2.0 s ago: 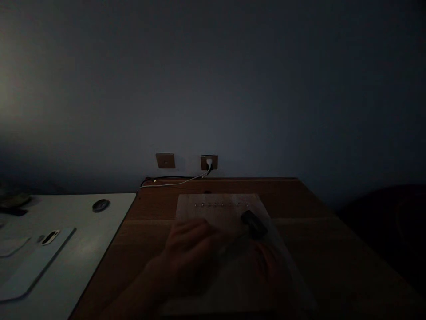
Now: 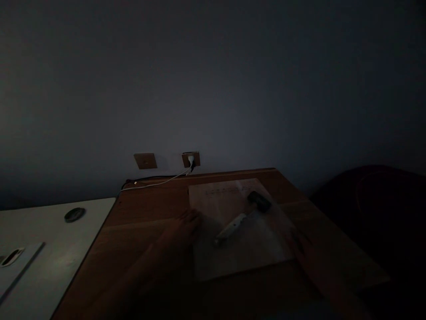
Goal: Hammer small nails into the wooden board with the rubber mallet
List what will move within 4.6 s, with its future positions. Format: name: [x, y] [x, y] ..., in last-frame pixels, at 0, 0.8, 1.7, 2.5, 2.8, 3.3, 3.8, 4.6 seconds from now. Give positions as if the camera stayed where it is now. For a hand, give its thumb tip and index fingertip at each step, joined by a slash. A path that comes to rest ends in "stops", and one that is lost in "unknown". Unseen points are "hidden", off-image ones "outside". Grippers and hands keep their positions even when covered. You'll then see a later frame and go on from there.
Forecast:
wooden board: [238, 223] [207, 223] stops
rubber mallet with white handle: [244, 217] [244, 217] [227, 222] stops
small metal nail: [206, 194] [206, 194] hidden hidden [179, 193] [180, 194] [178, 187] hidden
small metal nail: [212, 193] [212, 193] [212, 193] [212, 193] [212, 193] [212, 193] [212, 193] [187, 193]
small metal nail: [226, 198] [226, 198] hidden [227, 188] [227, 189] [227, 188] [227, 188] hidden
left hand: [199, 229]/[203, 222] [166, 233]/[172, 222] [179, 196]/[185, 190] [176, 196]/[179, 194] [176, 196]/[179, 193] [176, 195]/[178, 193] [176, 189]/[177, 188] [187, 196]/[187, 194]
right hand: [293, 243]/[286, 235] [240, 223]/[237, 217] [232, 207]/[219, 203] [227, 185]/[227, 186] [226, 188]/[227, 189] [226, 189]/[227, 189] [226, 188]/[227, 189] [217, 189]/[215, 191]

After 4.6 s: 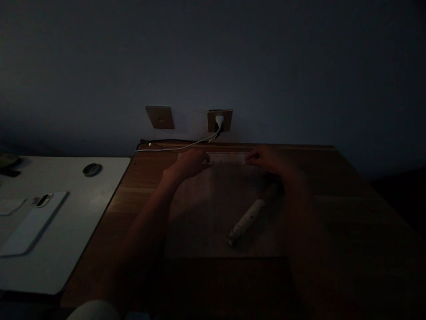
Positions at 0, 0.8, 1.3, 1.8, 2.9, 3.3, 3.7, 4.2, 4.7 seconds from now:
left hand: [208, 166]/[208, 164] [203, 162]/[204, 162] [209, 162]/[210, 162] [210, 172]/[214, 174] [209, 162]/[212, 162] [211, 162]/[211, 161] [212, 162]/[210, 161] [213, 164]/[212, 162] [216, 166]/[218, 166]
right hand: [247, 163]/[243, 164] [249, 157]/[247, 157] [242, 169]/[238, 171] [238, 172]/[231, 175] [231, 160]/[227, 161] [227, 179]/[224, 180] [226, 175]/[226, 174] [227, 160]/[225, 161] [223, 162]/[221, 164]

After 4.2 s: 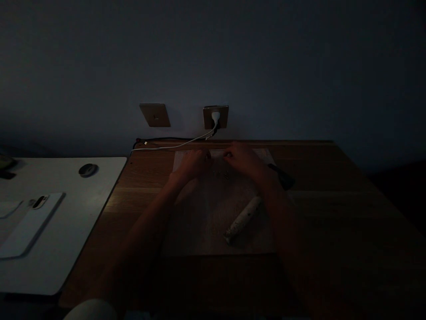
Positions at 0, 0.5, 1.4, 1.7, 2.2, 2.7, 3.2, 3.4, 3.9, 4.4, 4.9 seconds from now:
wooden board: [227, 199] [227, 199] [227, 199] [227, 199] [227, 199] [227, 199] [227, 199] [227, 199] [227, 199] [231, 201] [219, 209]
left hand: [210, 161]/[209, 160] [213, 164]/[215, 163] [211, 165]/[209, 161] [208, 164]/[209, 161] [208, 163]/[208, 160] [207, 163]/[207, 162] [206, 163]/[207, 162] [207, 163]/[207, 161] [204, 167]/[204, 163] [168, 240]/[171, 217] [160, 243]/[159, 217]
right hand: [224, 157]/[223, 159] [220, 160]/[219, 161] [220, 161]/[216, 161] [221, 161]/[215, 161] [222, 170]/[218, 167] [235, 159]/[237, 162] [228, 165]/[225, 167] [227, 170]/[224, 174] [253, 131]/[247, 130] [290, 227]/[291, 211] [297, 230]/[295, 221]

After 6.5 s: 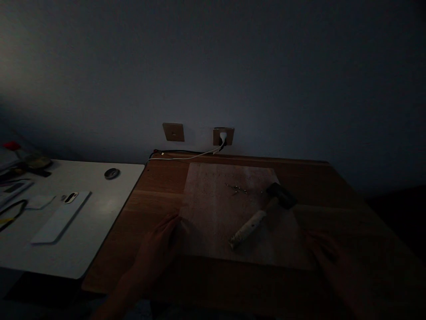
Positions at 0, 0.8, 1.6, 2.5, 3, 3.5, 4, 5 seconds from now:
rubber mallet with white handle: [262, 214] [259, 217] hidden [282, 235] [283, 234] [293, 222] [285, 208] [281, 205]
left hand: [179, 229]/[183, 219] [205, 196]/[211, 191] [234, 177]/[236, 177] [255, 178]/[257, 182] [253, 181]/[258, 177] [254, 180]/[260, 173] [254, 181]/[261, 171] [254, 181]/[262, 167]
right hand: [309, 238]/[305, 237] [252, 220]/[248, 214] unknown

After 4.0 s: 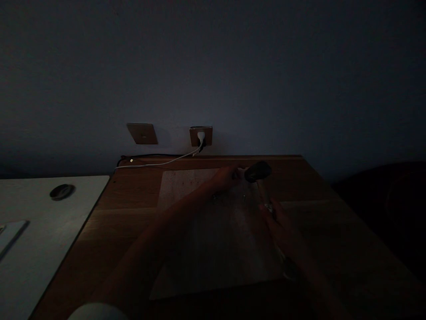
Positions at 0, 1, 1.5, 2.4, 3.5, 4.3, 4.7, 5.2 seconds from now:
rubber mallet with white handle: [269, 208] [265, 205] [274, 214] [267, 212] [267, 213] [268, 214] [272, 213] [255, 206]
left hand: [237, 182]/[243, 170] [237, 182]/[244, 166] [237, 182]/[243, 170] [253, 200]/[254, 198] [225, 180]/[230, 179] [225, 181]/[232, 180] [227, 181]/[233, 173] [226, 181]/[233, 172]
right hand: [261, 203]/[259, 198] [257, 203]/[257, 197] [266, 209]/[263, 205] [264, 212]/[260, 202] [261, 208]/[259, 202] [261, 209]/[258, 203] [264, 207]/[262, 203] [247, 205]/[247, 197]

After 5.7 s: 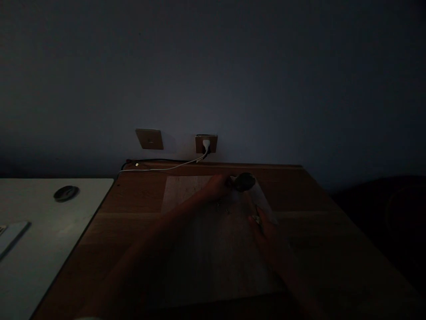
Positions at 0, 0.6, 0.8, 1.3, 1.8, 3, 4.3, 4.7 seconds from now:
rubber mallet with white handle: [256, 217] [256, 218] [267, 231] [277, 242] [278, 243] hidden [252, 214] [245, 214]
left hand: [230, 188]/[235, 177] [228, 188]/[235, 177] [224, 192]/[229, 182] [218, 205]/[221, 205] [215, 201]/[217, 202] [221, 188]/[226, 186] [224, 190]/[228, 180] [223, 189]/[228, 179]
right hand: [250, 214]/[249, 206] [250, 216]/[250, 207] [262, 228]/[259, 219] [272, 238]/[272, 226] [273, 239]/[271, 227] unknown

